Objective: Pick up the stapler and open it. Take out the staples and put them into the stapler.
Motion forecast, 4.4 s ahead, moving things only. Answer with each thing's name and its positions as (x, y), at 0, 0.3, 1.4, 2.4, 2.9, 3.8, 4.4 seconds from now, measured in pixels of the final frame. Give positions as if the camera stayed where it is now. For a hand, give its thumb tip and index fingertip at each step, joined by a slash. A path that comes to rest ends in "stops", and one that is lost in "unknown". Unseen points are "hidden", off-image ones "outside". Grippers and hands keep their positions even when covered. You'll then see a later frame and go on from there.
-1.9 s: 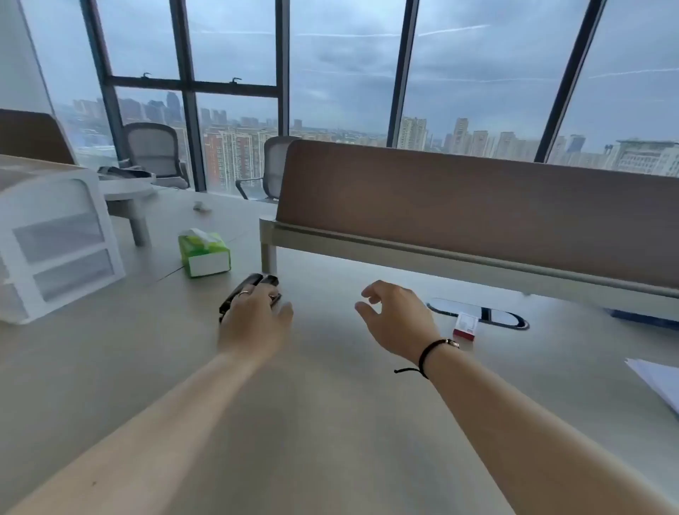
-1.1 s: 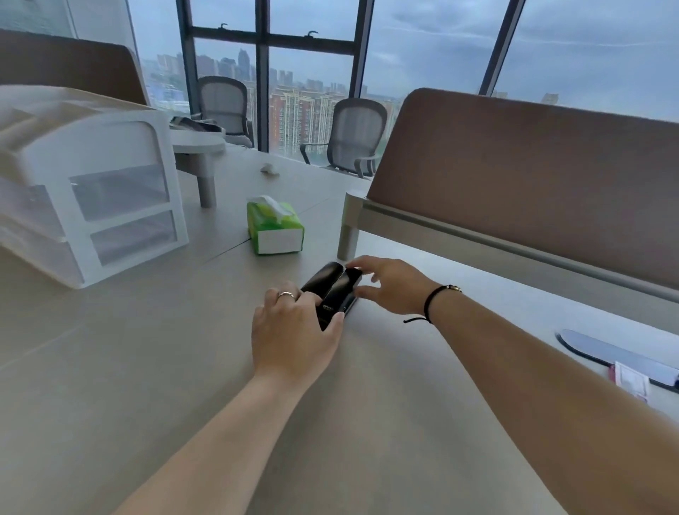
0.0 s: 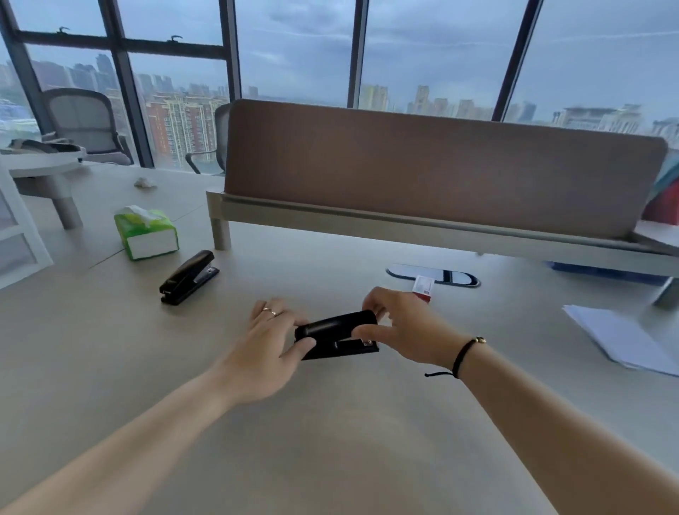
black stapler: (336, 334) (435, 440) outside outside outside hidden hidden
left hand: (312, 336)/(310, 324) (402, 437)/(397, 416) outside outside/(335, 473) outside/(320, 506) (419, 315)/(396, 301) (429, 294)/(411, 288)
right hand: (351, 329)/(365, 318) (457, 439)/(472, 418) outside outside outside (454, 311)/(458, 304) (445, 282)/(435, 281)

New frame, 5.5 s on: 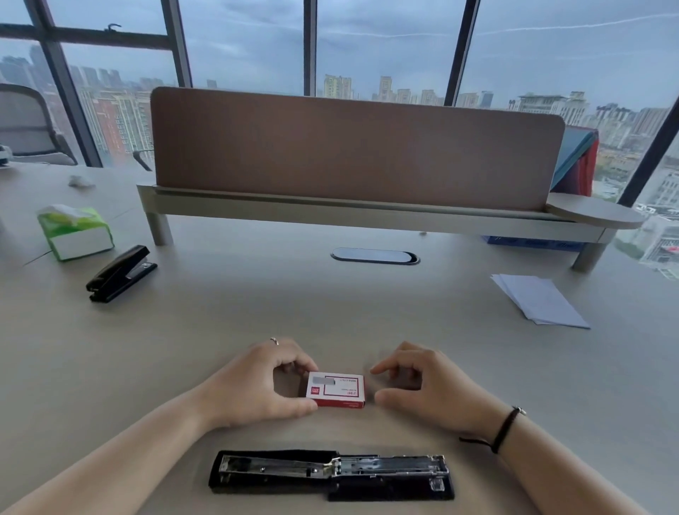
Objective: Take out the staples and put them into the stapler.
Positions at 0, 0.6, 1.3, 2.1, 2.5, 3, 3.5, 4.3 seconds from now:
red and white staple box: (335, 389) (339, 387) (348, 384) (350, 384) (351, 384) (352, 385) (352, 386) (345, 385)
left hand: (317, 407)/(319, 378) (323, 406)/(326, 376) (298, 401)/(297, 379) (321, 380)/(312, 366) (329, 390)/(318, 376) (328, 380)/(324, 367) (324, 398)/(336, 374) (428, 458)/(401, 456)
right hand: (377, 397)/(373, 374) (370, 389)/(367, 373) (378, 407)/(375, 377) (377, 413)/(372, 370) (374, 412)/(370, 372) (373, 408)/(369, 371) (377, 410)/(373, 362) (408, 481)/(411, 455)

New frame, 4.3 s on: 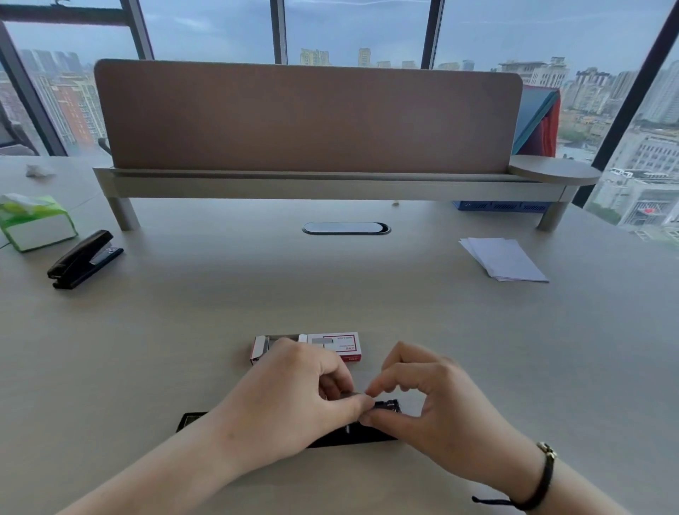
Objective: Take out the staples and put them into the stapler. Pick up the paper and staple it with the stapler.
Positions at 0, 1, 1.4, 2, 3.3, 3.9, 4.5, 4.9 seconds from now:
black stapler: (345, 433) (345, 433) (351, 421) (276, 431) (326, 425) (322, 421) hidden hidden
left hand: (377, 400)/(354, 401) (358, 420)/(352, 411) (348, 428)/(346, 400) (225, 440)/(235, 403) (333, 438)/(333, 413) (332, 435)/(333, 398) (467, 262)/(464, 264) (510, 273)/(488, 257)
right hand: (361, 422)/(365, 401) (366, 431)/(370, 410) (367, 432)/(367, 407) (347, 441)/(363, 430) (360, 430)/(358, 410) (358, 424)/(353, 384) (502, 265)/(505, 261) (509, 265)/(516, 257)

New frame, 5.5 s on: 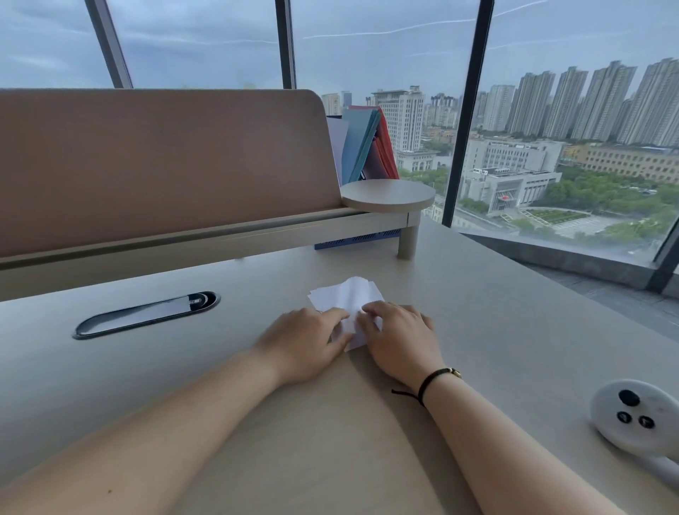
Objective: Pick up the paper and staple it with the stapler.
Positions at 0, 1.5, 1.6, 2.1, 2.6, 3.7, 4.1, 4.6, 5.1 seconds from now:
white sheet of paper: (354, 306) outside outside outside outside outside outside outside outside
right hand: (366, 312)/(363, 314) outside outside outside outside outside outside outside outside

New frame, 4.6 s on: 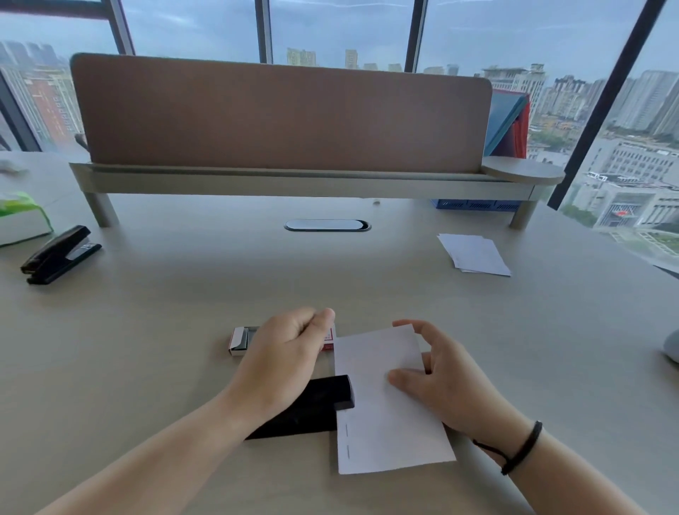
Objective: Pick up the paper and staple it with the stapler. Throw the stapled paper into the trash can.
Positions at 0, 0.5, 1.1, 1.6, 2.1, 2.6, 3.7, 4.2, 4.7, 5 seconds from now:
white sheet of paper: (388, 401) (409, 352) (355, 286) (351, 291) (364, 290) (569, 399) outside outside outside hidden
left hand: (329, 305)/(298, 346) (342, 332)/(352, 334) (319, 309)/(317, 332) (317, 314)/(317, 329) (327, 301)/(329, 318) (529, 365)/(529, 379) outside outside outside outside
right hand: (392, 374)/(394, 325) (410, 339)/(407, 299) (412, 305)/(391, 331) (391, 331)/(397, 353) (408, 315)/(411, 339) (667, 427)/(611, 399) outside outside outside (665, 511)/outside

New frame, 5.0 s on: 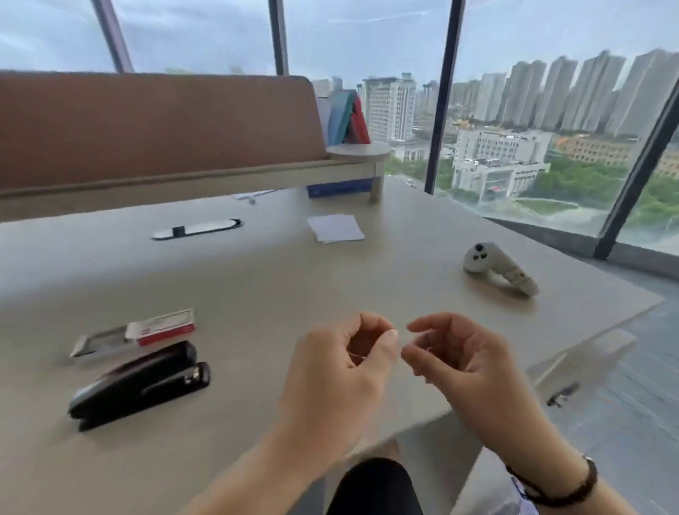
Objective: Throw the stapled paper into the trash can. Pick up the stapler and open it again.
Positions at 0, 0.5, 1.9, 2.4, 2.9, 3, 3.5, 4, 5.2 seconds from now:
black stapler: (140, 385) (132, 386) (135, 243) stops
black stapler: outside outside outside outside outside outside outside outside (112, 405)
left hand: (396, 333)/(401, 346) (101, 382)/(97, 365) (118, 243)/(124, 237) (123, 243)/(113, 228) outside outside outside outside (98, 410)/(103, 391)
right hand: (402, 352)/(407, 333) (158, 377)/(162, 348) (145, 240)/(147, 235) (142, 242)/(151, 224) outside outside outside outside (139, 418)/(150, 380)

